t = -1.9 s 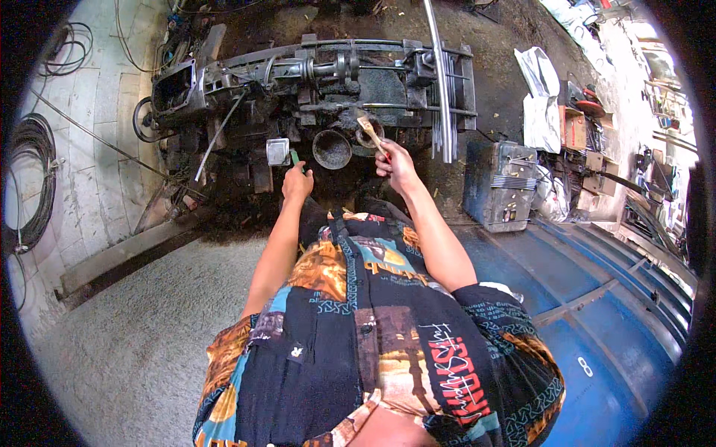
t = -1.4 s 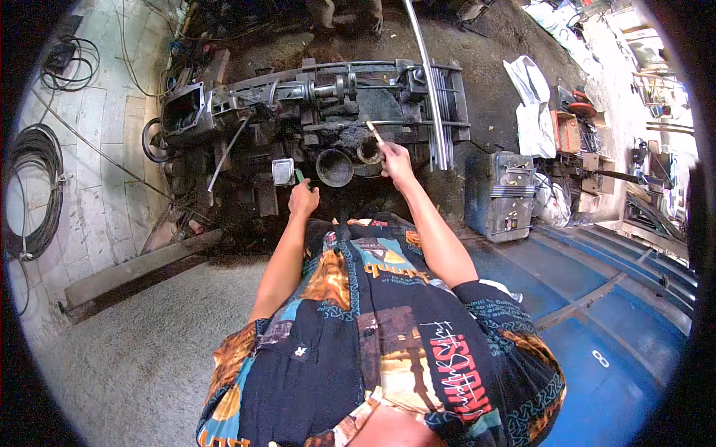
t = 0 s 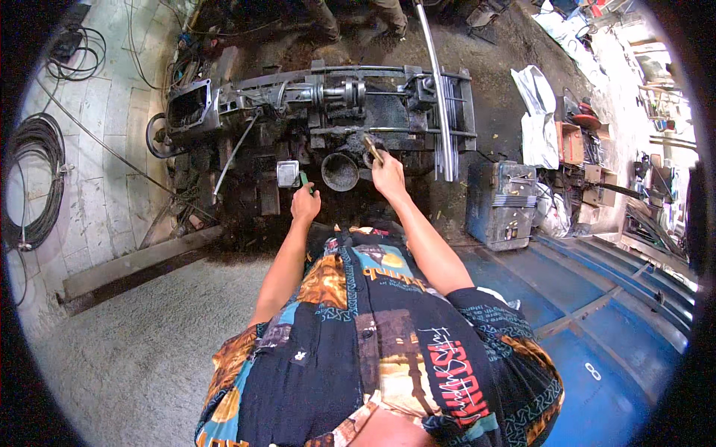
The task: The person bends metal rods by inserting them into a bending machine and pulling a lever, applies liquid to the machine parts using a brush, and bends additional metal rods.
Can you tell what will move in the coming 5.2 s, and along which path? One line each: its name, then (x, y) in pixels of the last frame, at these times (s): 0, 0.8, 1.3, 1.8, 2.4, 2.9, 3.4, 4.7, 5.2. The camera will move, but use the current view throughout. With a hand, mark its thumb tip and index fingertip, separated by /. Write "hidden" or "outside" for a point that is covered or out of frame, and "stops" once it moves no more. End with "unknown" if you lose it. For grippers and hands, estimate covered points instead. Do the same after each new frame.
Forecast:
wooden paintbrush with red tip: (374, 152) (379, 144) (378, 99) (377, 105) (376, 151) (374, 149) (377, 96) (374, 141) (376, 94)
right hand: (378, 157)/(378, 150) (379, 152)/(382, 143) (376, 111)/(381, 105) (379, 119)/(380, 110) (381, 159)/(382, 150) (378, 156)/(380, 146) (377, 112)/(381, 100) (375, 154)/(380, 143) (373, 114)/(382, 100)

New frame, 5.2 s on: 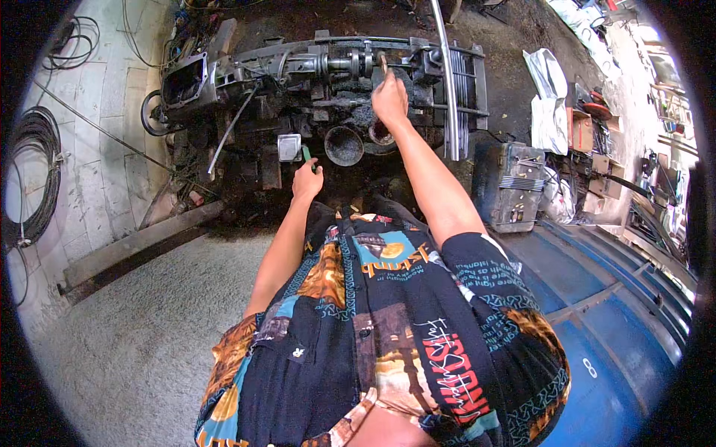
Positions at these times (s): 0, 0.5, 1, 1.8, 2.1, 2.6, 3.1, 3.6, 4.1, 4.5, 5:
wooden paintbrush with red tip: (385, 66) (385, 69) (370, 139) (357, 159) (359, 159) (352, 164) stops
right hand: (381, 87)/(391, 72) (382, 91)/(393, 74) (373, 151)/(375, 139) (362, 172)/(365, 169) (368, 168)/(374, 172) (420, 57)/(432, 42) (429, 61)/(438, 33) (425, 60)/(435, 35) (420, 58)/(435, 34) (426, 48)/(443, 27) (426, 47)/(442, 25)

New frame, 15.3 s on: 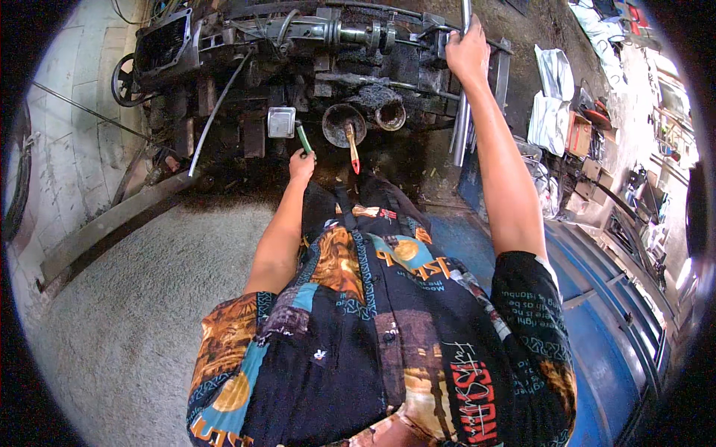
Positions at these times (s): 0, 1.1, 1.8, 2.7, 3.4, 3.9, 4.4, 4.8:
long shiny steel handle bar: (467, 65) (463, 57) (466, 63) (460, 60) (444, 46) (452, 46) (426, 34) (427, 28)
left hand: (312, 151)/(305, 150) (309, 126)/(311, 136) (314, 145)/(313, 153) (310, 150)/(306, 149) (303, 141)/(301, 140) (339, 106)/(334, 102) (443, 107)/(422, 96) (430, 107)/(417, 104)
right hand: (454, 30)/(476, 16) (450, 27)/(472, 13) (451, 29)/(473, 14) (448, 27)/(470, 13) (435, 21)/(452, 16) (443, 26)/(458, 24) outside outside

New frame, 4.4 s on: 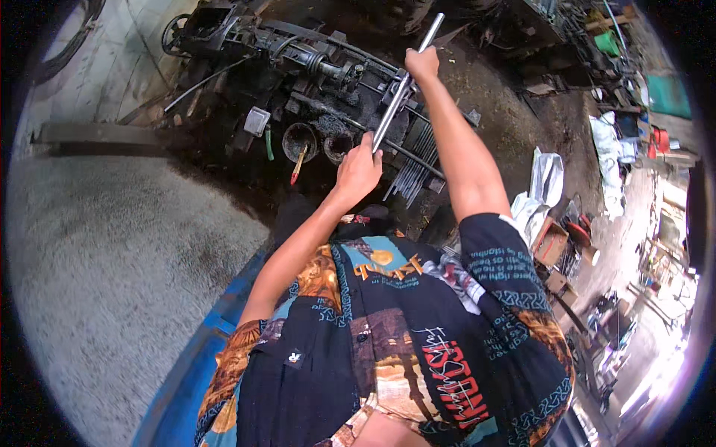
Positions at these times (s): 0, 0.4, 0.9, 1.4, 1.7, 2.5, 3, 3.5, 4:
long shiny steel handle bar: (401, 92) (403, 86) (406, 92) (405, 91) (408, 111) (417, 119) stops
left hand: (383, 153)/(371, 141) (373, 150)/(364, 146) (367, 162)/(363, 141) (382, 153)/(366, 147) (306, 132)/(298, 140) (281, 137)/(279, 144) (280, 134)/(279, 138) (279, 135)/(280, 140) (282, 151)/(283, 157)
right hand: (409, 50)/(420, 52) (442, 14)/(433, 27) (455, 17)/(439, 32) (449, 12)/(433, 27) (452, 25)/(454, 42) (417, 90)/(438, 87) stops

